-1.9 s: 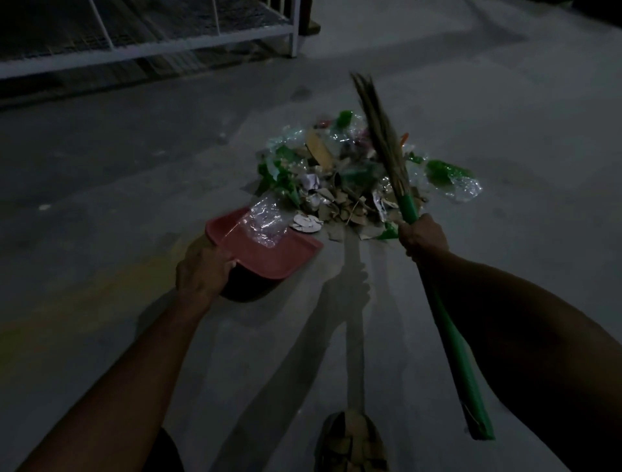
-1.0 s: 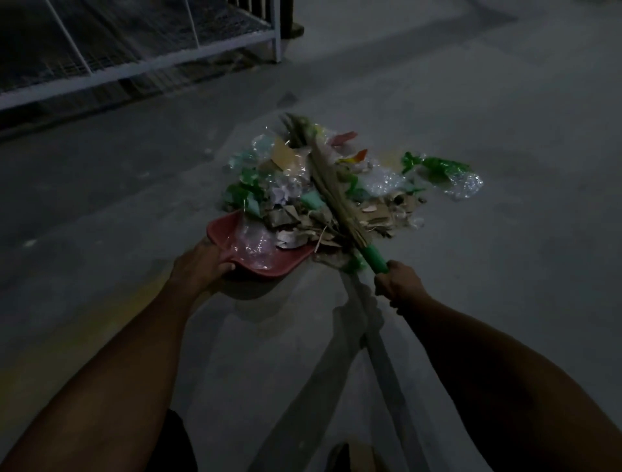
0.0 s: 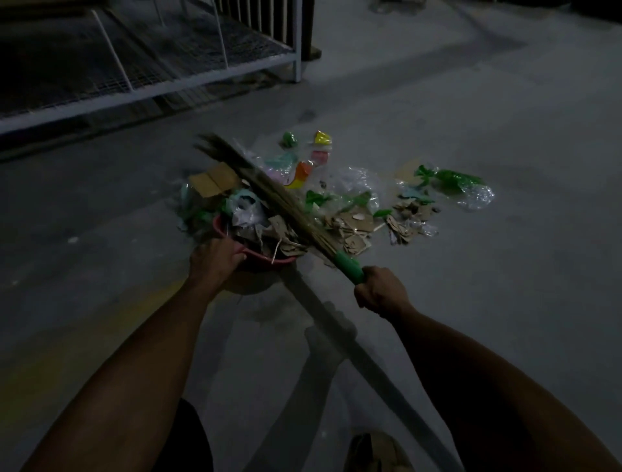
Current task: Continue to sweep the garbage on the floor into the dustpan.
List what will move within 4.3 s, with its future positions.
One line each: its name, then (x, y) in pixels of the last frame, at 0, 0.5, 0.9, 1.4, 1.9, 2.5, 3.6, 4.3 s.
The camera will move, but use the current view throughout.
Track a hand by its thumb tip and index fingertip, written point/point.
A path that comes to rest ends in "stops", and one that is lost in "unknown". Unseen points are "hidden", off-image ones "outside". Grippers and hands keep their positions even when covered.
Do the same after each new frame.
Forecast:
red plastic dustpan: (260, 235) (248, 223) (202, 230) (137, 281) (150, 282) (162, 266) (124, 234) outside
straw broom with green handle: (348, 266) (338, 199) (318, 208) (271, 224) (288, 228) (283, 260) (255, 261) (203, 180)
large brown cardboard piece: (215, 180) (214, 187) (213, 192) (212, 198) (212, 198) (168, 191) (68, 201) outside
left hand: (243, 253)/(233, 254) (222, 247)/(211, 248) (167, 260)/(153, 259) (96, 311)/(75, 313) (110, 311)/(92, 306) (132, 297)/(112, 286) (103, 270)/(86, 281) outside
right hand: (362, 293)/(361, 291) (335, 223)/(347, 223) (312, 231)/(318, 242) (273, 247)/(279, 257) (291, 245)/(299, 254) (298, 275)/(299, 279) (273, 281)/(272, 277) (238, 219)/(239, 220)

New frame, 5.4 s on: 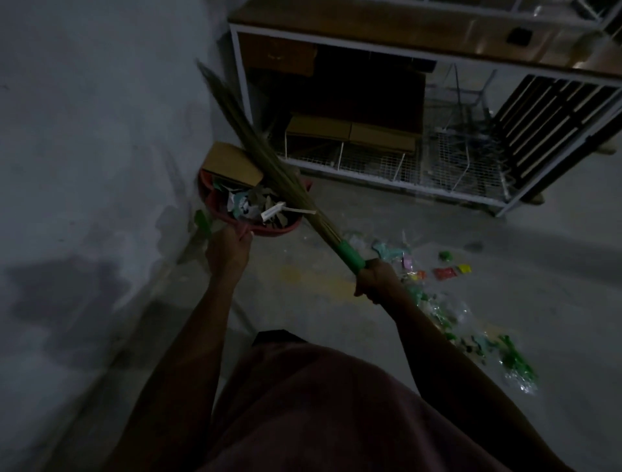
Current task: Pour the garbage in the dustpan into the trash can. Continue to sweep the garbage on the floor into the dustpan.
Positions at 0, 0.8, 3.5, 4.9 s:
red plastic dustpan: (255, 201) (204, 135) (198, 123) (342, 121)
straw broom with green handle: (350, 257) (284, 183) (244, 131) (358, 184)
large brown cardboard piece: (232, 164) (210, 133) (237, 164) (237, 164)
left hand: (251, 233)/(235, 238) (193, 154)/(186, 159) (195, 128)/(191, 128) (314, 135)/(309, 143)
right hand: (359, 292)/(362, 280) (288, 204)/(294, 203) (239, 130)/(250, 143) (347, 185)/(347, 201)

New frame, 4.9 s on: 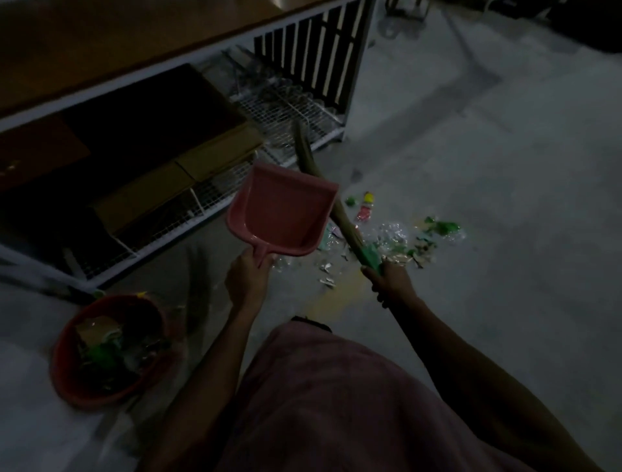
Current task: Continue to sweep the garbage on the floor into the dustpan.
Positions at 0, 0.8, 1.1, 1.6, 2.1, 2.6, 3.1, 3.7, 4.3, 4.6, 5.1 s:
red plastic dustpan: (282, 209) (269, 180) (276, 206) (287, 236) (282, 252) (289, 265) (278, 290) (302, 298) (334, 281) (348, 279) (376, 244)
straw broom with green handle: (368, 257) (316, 239) (313, 259) (357, 257) (334, 262) (364, 266) (335, 292) (384, 288) (387, 290) (409, 275) (430, 257)
teal plastic bag: (371, 258) (371, 258) (371, 258) (371, 258) (371, 258) (371, 258) (371, 258) (383, 252) stops
pile of cardboard scraps and wrappers: (394, 240) (394, 240) (394, 240) (394, 240) (394, 240) (381, 234) (375, 239) (391, 241) (406, 239) (406, 237) (395, 240)
left hand: (273, 253)/(263, 262) (270, 207)/(264, 210) (277, 226)/(269, 229) (292, 254)/(285, 259) (293, 271)/(286, 277) (301, 284)/(294, 291) (290, 312)/(283, 318) (311, 322)/(304, 328) (342, 307)/(335, 312) (356, 305)/(348, 309) (381, 266)/(373, 269)
right hand: (363, 269)/(375, 281) (317, 247)/(326, 253) (313, 263)/(320, 269) (354, 259)/(360, 270) (334, 264)/(341, 274) (362, 268)/(369, 279) (338, 294)/(345, 303) (382, 291)/(387, 303) (386, 294)/(393, 303) (406, 279)/(412, 291) (430, 264)/(434, 267)

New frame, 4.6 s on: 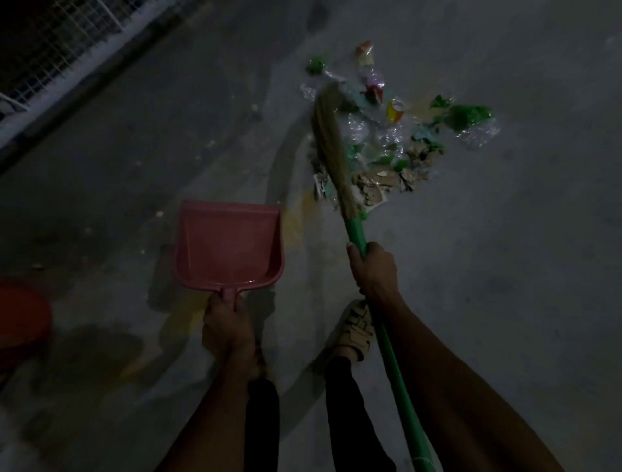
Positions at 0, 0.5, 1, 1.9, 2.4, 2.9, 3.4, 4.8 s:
red plastic dustpan: (229, 245) (293, 168) (249, 104) (269, 55) (313, 61) (382, 116) (433, 168) (371, 224)
straw broom with green handle: (356, 232) (406, 192) (339, 93) (355, 108) (404, 127) (500, 140) (508, 174) (456, 207)
green and clear plastic wrapper: (469, 120) (469, 120) (469, 120) (469, 120) (469, 120) (469, 120) (449, 123) (422, 119)
pile of cardboard scraps and wrappers: (379, 141) (378, 140) (378, 140) (386, 126) (389, 134) (404, 116) (404, 116) (371, 146)
left hand: (239, 297)/(225, 303) (296, 218)/(281, 222) (254, 151)/(240, 155) (263, 107)/(252, 110) (299, 113)/(284, 114) (369, 157)/(355, 164) (426, 204)/(414, 210) (371, 263)/(361, 269)
right hand: (347, 242)/(360, 261) (401, 209)/(411, 213) (337, 102)/(343, 117) (352, 119)/(354, 136) (402, 134)/(404, 152) (489, 156)/(504, 156) (507, 194)/(512, 191) (462, 228)/(463, 214)

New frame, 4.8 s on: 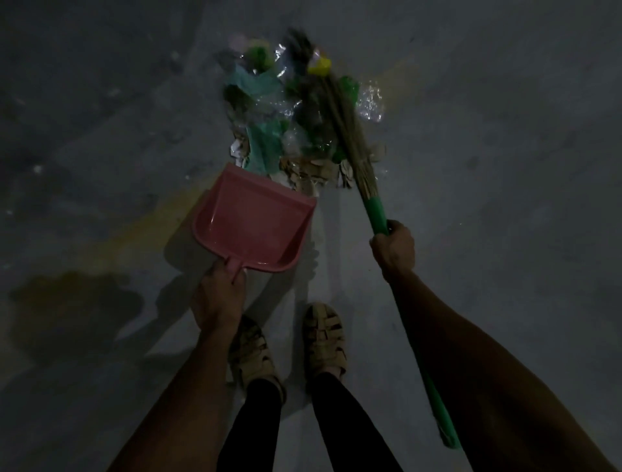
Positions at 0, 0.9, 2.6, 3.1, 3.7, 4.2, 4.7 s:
red plastic dustpan: (255, 219) (245, 226) (224, 234) (246, 215) (252, 203) (249, 197) (233, 190)
straw broom with green handle: (376, 214) (374, 186) (360, 194) (357, 208) (325, 222) (311, 229) (315, 205)
green and clear plastic wrapper: (356, 95) (355, 103) (339, 126) (320, 130) (267, 152) (237, 164) (220, 143)
teal plastic bag: (264, 146) (264, 146) (264, 146) (278, 138) (221, 146) (190, 140) (161, 126)
pile of cardboard scraps and wrappers: (292, 122) (286, 135) (286, 135) (291, 136) (254, 157) (232, 149) (220, 142)
left hand: (243, 270)/(230, 275) (220, 256)/(213, 251) (206, 260)/(192, 238) (219, 237)/(209, 217) (231, 222)/(222, 217) (227, 219)/(219, 217) (208, 217)/(200, 212)
right hand: (377, 241)/(385, 224) (362, 199)/(374, 199) (342, 206)/(371, 201) (351, 222)/(358, 218) (329, 238)/(326, 234) (318, 242)/(314, 238) (315, 224)/(318, 209)

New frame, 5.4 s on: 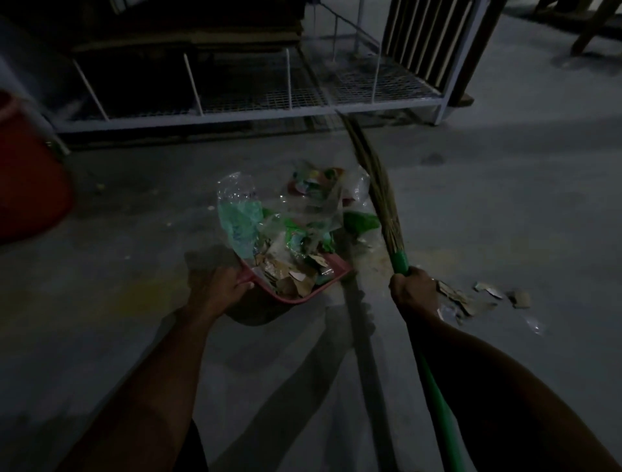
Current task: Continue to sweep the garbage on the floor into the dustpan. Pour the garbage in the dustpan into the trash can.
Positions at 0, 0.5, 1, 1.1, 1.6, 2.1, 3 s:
red plastic dustpan: (294, 268) (274, 282) (288, 261) (287, 261) (279, 265) (266, 221) hidden
straw broom with green handle: (399, 262) (397, 261) (389, 260) (387, 268) (376, 288) (373, 247) hidden
green and clear plastic wrapper: (298, 238) (275, 256) (283, 233) (284, 236) hidden hidden hidden
teal plastic bag: (240, 222) (220, 250) (240, 231) (240, 231) (237, 228) (222, 191) hidden
pile of cardboard scraps and wrappers: (290, 248) (273, 270) (284, 251) (285, 250) (278, 247) (266, 207) hidden
left hand: (251, 282)/(241, 278) (235, 301)/(231, 292) (254, 278)/(248, 270) (255, 278)/(251, 273) (262, 273)/(252, 269) (265, 239)/(256, 241) unknown
right hand: (397, 278)/(399, 280) (395, 271)/(400, 280) (391, 271)/(395, 280) (392, 278)/(395, 288) (390, 300)/(391, 305) (383, 264)/(385, 270) unknown

